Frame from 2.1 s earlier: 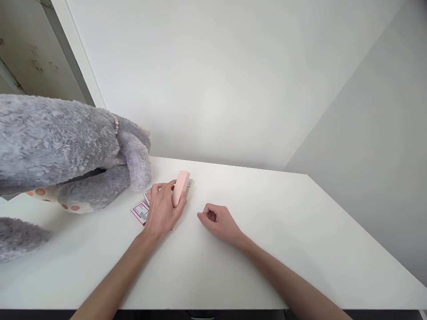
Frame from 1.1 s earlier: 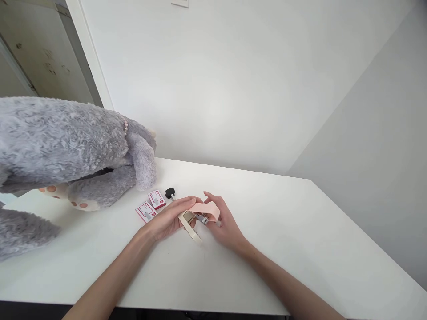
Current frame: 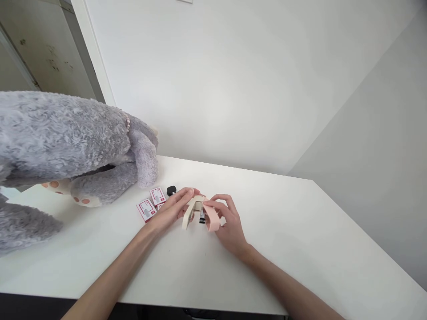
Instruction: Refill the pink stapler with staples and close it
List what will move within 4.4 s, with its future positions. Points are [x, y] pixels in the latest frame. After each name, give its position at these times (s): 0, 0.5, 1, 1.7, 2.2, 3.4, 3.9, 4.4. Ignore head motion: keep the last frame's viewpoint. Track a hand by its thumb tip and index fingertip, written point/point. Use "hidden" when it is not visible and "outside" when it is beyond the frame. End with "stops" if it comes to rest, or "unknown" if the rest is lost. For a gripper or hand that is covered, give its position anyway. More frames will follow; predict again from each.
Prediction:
pink stapler: [202, 212] [213, 194] [206, 200] [207, 203] [208, 204] [216, 211] stops
left hand: [195, 189]/[201, 196] [189, 186]/[194, 190] [200, 198]/[201, 193] [202, 200]/[201, 199] [203, 202]/[201, 202] [211, 222]/[208, 213] [211, 223]/[208, 214] [209, 226]/[207, 215]
right hand: [210, 217]/[203, 206] [217, 202]/[216, 197] [213, 205]/[209, 199] [212, 205]/[209, 200] [215, 202]/[211, 198] [226, 191]/[219, 195] [237, 185]/[226, 197] [244, 186]/[232, 196]

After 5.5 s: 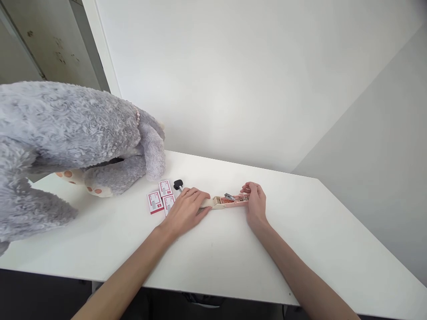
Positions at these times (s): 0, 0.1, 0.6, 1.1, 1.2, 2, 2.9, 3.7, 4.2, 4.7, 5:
red and white staple box: [169, 204] [169, 204] [169, 204] [174, 214] [175, 217] [182, 233] [179, 232] [191, 224] [190, 220] [193, 221] [192, 225]
strip of metal staples: hidden hidden hidden hidden hidden hidden hidden [171, 236] [181, 250] stops
left hand: [209, 206]/[209, 202] [209, 205]/[208, 199] [210, 205]/[207, 197] [197, 195]/[197, 187] [192, 200]/[187, 185] [183, 235]/[177, 219] [179, 236]/[167, 217] [177, 234]/[176, 219] [176, 233]/[178, 219] [178, 231]/[178, 229] [182, 236]/[181, 238]
right hand: [249, 186]/[246, 187] [249, 186]/[246, 188] [251, 186]/[247, 187] [228, 200]/[228, 209] [224, 204]/[225, 215] [211, 225]/[211, 234] [203, 233]/[195, 226] [205, 220]/[202, 223] [209, 221]/[203, 220] [208, 217]/[207, 206] [205, 221]/[200, 211]

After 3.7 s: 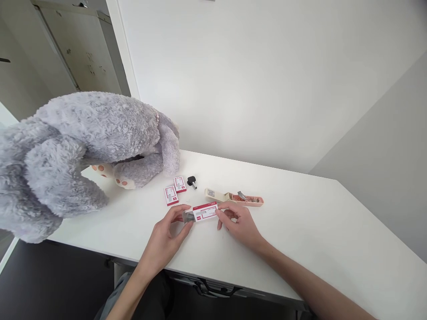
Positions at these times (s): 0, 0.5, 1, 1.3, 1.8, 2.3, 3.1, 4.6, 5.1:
red and white staple box: [204, 212] [203, 209] [206, 209] [205, 213] [201, 218] [183, 210] [184, 206] [172, 205] [172, 205]
strip of metal staples: [189, 217] [198, 228] [198, 228] [198, 228] [198, 228] [198, 228] [200, 232] [215, 217] [233, 190]
left hand: [191, 222]/[190, 209] [191, 221]/[192, 210] [192, 219]/[192, 218] [196, 223]/[194, 225] [197, 222]/[196, 220] [183, 212]/[175, 211] [187, 219]/[186, 209] [207, 204]/[212, 194] [204, 202]/[206, 197]
right hand: [217, 211]/[213, 214] [221, 212]/[215, 211] [219, 208]/[218, 199] [217, 211]/[212, 203] [213, 218]/[208, 210] [212, 226]/[205, 224] [208, 244]/[194, 233] [212, 219]/[207, 216] [237, 192]/[232, 190]

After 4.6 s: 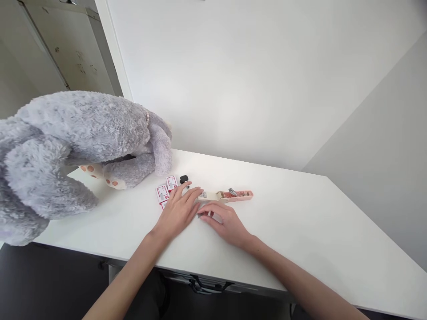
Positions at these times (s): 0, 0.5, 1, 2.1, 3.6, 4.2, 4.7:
pink stapler: [225, 196] [214, 194] stops
strip of metal staples: [200, 215] [221, 187] stops
right hand: [202, 217]/[197, 215] [227, 191]/[223, 188] [231, 187]/[228, 186] [230, 189]/[224, 188] stops

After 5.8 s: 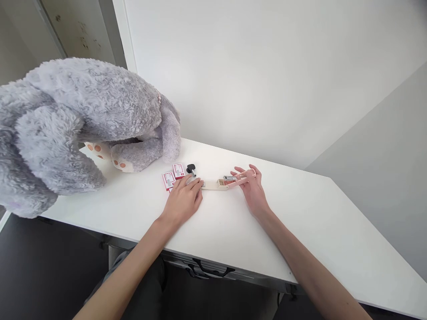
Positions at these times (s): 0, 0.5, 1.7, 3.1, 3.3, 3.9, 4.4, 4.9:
pink stapler: [223, 184] [227, 186] [225, 189] [220, 190] [219, 190] [218, 191] [218, 183] [199, 168]
left hand: [200, 190]/[205, 183] [203, 193]/[207, 187] [205, 197]/[213, 192] [206, 199]/[212, 193] [208, 198]/[211, 193] [208, 196]/[209, 190] [205, 192]/[207, 181] [204, 208]/[207, 212]
right hand: [250, 171]/[248, 166] [241, 175]/[236, 173] [227, 187]/[226, 178] [219, 194]/[216, 181] [220, 195]/[216, 180] [218, 194]/[216, 179] [218, 190]/[219, 171] [198, 167]/[201, 156]

